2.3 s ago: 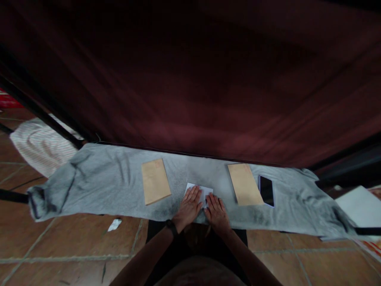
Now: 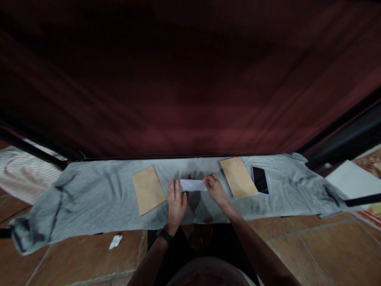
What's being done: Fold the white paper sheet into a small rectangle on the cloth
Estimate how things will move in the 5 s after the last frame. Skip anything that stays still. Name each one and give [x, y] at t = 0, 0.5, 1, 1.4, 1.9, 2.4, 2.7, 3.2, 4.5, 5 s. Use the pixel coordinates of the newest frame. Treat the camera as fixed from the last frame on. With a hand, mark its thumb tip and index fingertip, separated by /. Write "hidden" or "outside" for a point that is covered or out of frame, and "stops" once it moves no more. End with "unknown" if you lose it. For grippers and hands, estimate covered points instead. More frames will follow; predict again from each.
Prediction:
folded white paper: [193, 185] [198, 194] stops
left hand: [184, 194]/[177, 182] [196, 206]/[196, 193] [192, 205]/[194, 193] [192, 202]/[192, 189] [194, 200]/[192, 188] [193, 200]/[193, 188] [194, 199]/[192, 188] [205, 210]/[205, 198] [197, 215]/[196, 200] [198, 199]/[196, 187]
right hand: [206, 182]/[202, 182] [210, 203]/[204, 202] [196, 201]/[194, 191] [208, 200]/[208, 188] [211, 200]/[210, 188] [198, 197]/[196, 187] [204, 196]/[205, 185] [209, 198]/[208, 186] [210, 213]/[207, 201] [212, 213]/[208, 201]

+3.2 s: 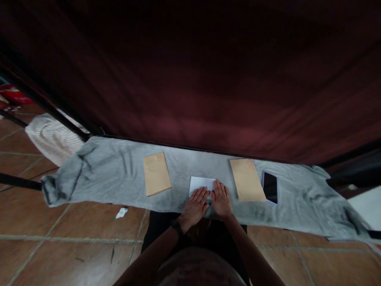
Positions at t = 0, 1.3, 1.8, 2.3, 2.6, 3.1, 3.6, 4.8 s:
left hand: [207, 204]/[209, 192] [199, 206]/[201, 192] [202, 191]/[202, 180] [201, 192]/[202, 180] [202, 192]/[203, 180] [198, 191]/[197, 179] [205, 204]/[207, 192] [203, 205]/[205, 191]
right hand: [213, 193]/[215, 181] [212, 208]/[211, 195] [214, 208]/[212, 196] [208, 195]/[208, 184] [214, 196]/[213, 185] [209, 192]/[212, 181] [210, 192]/[213, 181] [209, 207]/[211, 193]

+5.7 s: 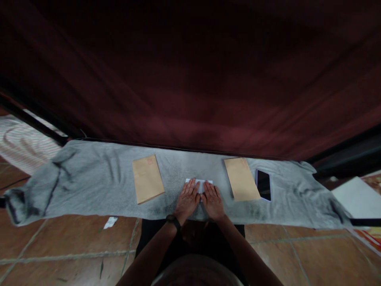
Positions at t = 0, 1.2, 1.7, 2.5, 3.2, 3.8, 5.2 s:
left hand: [197, 195]/[199, 183] [194, 200]/[192, 187] [203, 214]/[203, 198] [193, 210]/[195, 199] [187, 202]/[197, 199] [192, 186]/[193, 184] [201, 205]/[196, 189]
right hand: [203, 196]/[204, 184] [206, 195]/[208, 184] [205, 199]/[207, 187] [211, 212]/[207, 201] [209, 204]/[205, 197] [215, 191]/[213, 192] [201, 204]/[200, 191]

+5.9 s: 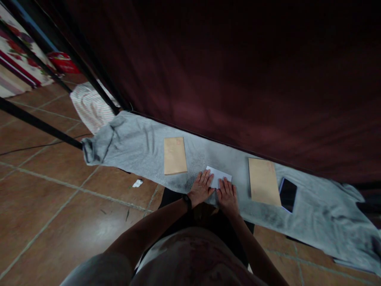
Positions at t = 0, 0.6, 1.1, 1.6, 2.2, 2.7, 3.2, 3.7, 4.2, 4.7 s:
folded white paper: [217, 180] [218, 180] [217, 179] [223, 165] [219, 180] stops
left hand: [215, 189]/[213, 176] [214, 189]/[213, 176] [209, 176]/[210, 168] [210, 166]/[215, 165] [203, 185]/[211, 183] [213, 184]/[213, 173] [210, 183]/[209, 172] stops
right hand: [219, 192]/[218, 182] [222, 182]/[221, 174] [223, 180]/[222, 171] [232, 172]/[226, 170] [221, 186]/[217, 178] [220, 184]/[221, 175] [230, 183]/[231, 177] [226, 191]/[229, 179] [225, 192]/[232, 181] [217, 190]/[221, 180]

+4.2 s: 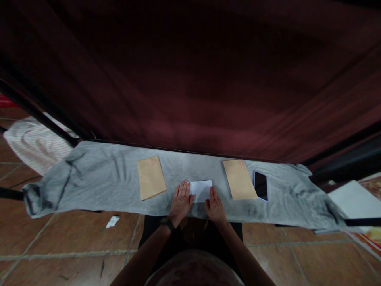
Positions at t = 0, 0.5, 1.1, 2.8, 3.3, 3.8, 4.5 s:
brown paper envelope: [151, 177] [151, 177] [151, 177] [156, 176] [179, 188] [181, 190] [180, 186]
left hand: [192, 196]/[190, 184] [192, 199]/[191, 187] [191, 202]/[195, 192] [163, 195]/[167, 192] [183, 208]/[183, 187] [184, 212]/[191, 183] [184, 197]/[194, 179]
right hand: [208, 201]/[211, 188] [200, 202]/[201, 190] [200, 203]/[203, 190] [196, 199]/[197, 189] [192, 198]/[188, 195] [198, 196]/[195, 193] [200, 193]/[199, 192]

